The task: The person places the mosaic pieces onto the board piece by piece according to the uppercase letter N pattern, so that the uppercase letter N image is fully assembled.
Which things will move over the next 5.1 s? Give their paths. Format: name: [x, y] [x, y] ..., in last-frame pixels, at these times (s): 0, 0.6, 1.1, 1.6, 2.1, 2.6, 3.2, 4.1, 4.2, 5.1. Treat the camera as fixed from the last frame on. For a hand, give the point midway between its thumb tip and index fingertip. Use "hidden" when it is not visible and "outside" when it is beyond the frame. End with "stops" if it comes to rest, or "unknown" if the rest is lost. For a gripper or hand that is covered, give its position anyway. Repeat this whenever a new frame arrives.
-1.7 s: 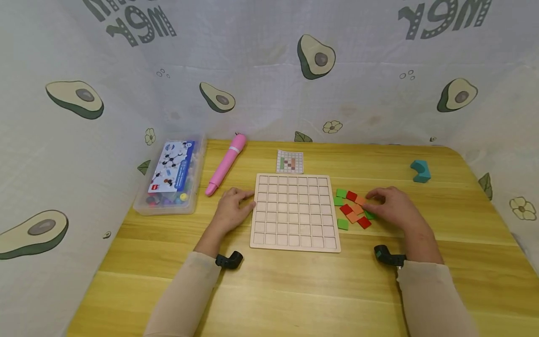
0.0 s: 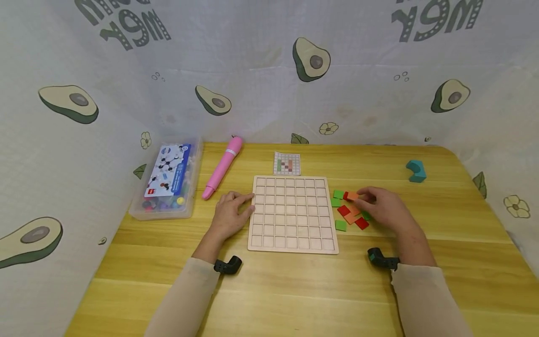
orange square mosaic tile: [352, 197] [331, 195] [314, 196] [303, 197] stops
right hand: [367, 200] [345, 198] [328, 199] [316, 199] [316, 201] [314, 201] [314, 202] [328, 194] [335, 194] [366, 208]

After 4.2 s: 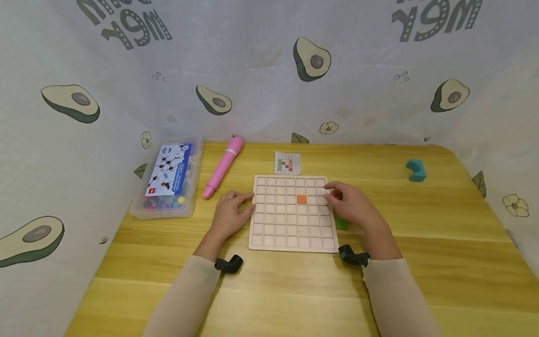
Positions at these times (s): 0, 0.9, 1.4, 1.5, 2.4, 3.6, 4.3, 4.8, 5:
orange square mosaic tile: [356, 210] [356, 210] [355, 210] [355, 208] [349, 203] [330, 209] [312, 207] [304, 207] [303, 208]
right hand: [335, 194] [366, 208] [366, 211] [366, 210] [362, 206] [338, 212] [323, 209] [316, 210] [315, 210]

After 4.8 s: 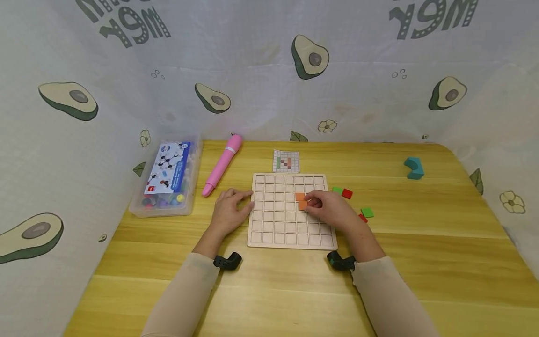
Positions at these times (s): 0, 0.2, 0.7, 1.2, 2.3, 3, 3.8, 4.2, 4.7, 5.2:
orange square mosaic tile: [349, 215] [349, 215] [349, 215] [349, 215] [349, 215] [349, 213] [350, 213] [350, 213] [343, 210] [328, 211]
right hand: [314, 207] [314, 208] [313, 208] [315, 208] [358, 214] [360, 216] [363, 217] [364, 215] [358, 214] [341, 216]

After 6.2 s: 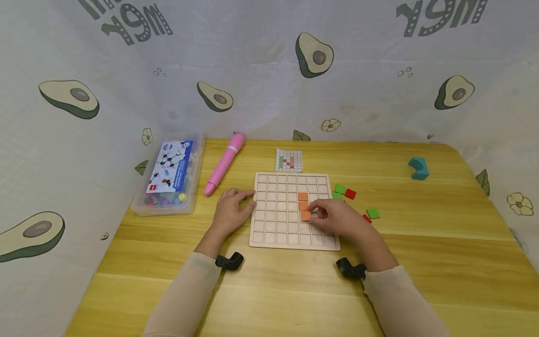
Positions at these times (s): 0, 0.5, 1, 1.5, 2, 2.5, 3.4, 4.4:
red square mosaic tile: [343, 206] [343, 206] [343, 206] [343, 206] [343, 206] [346, 206] [346, 206] [332, 211]
right hand: [319, 218] [318, 219] [329, 213] [349, 207] [355, 209] [358, 209] [360, 210] [347, 215]

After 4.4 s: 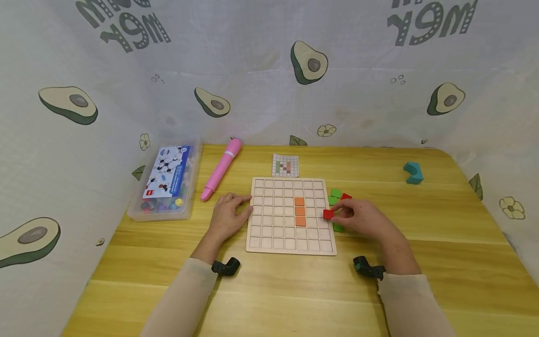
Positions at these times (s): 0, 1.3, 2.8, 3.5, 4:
red square mosaic tile: [328, 214] [302, 231] stops
right hand: [343, 218] [316, 235] [352, 205] [361, 200] [361, 202]

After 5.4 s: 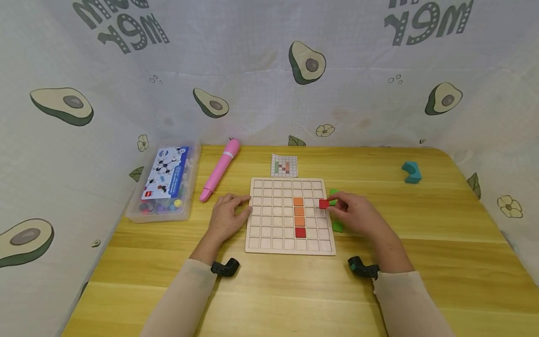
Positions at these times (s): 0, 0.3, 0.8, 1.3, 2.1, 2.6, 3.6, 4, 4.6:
red square mosaic tile: [323, 203] [316, 208] [300, 218] [296, 220] [289, 221] stops
right hand: [338, 207] [330, 212] [314, 221] [307, 222] [302, 224] [302, 223] [356, 223] [371, 228] [369, 224]

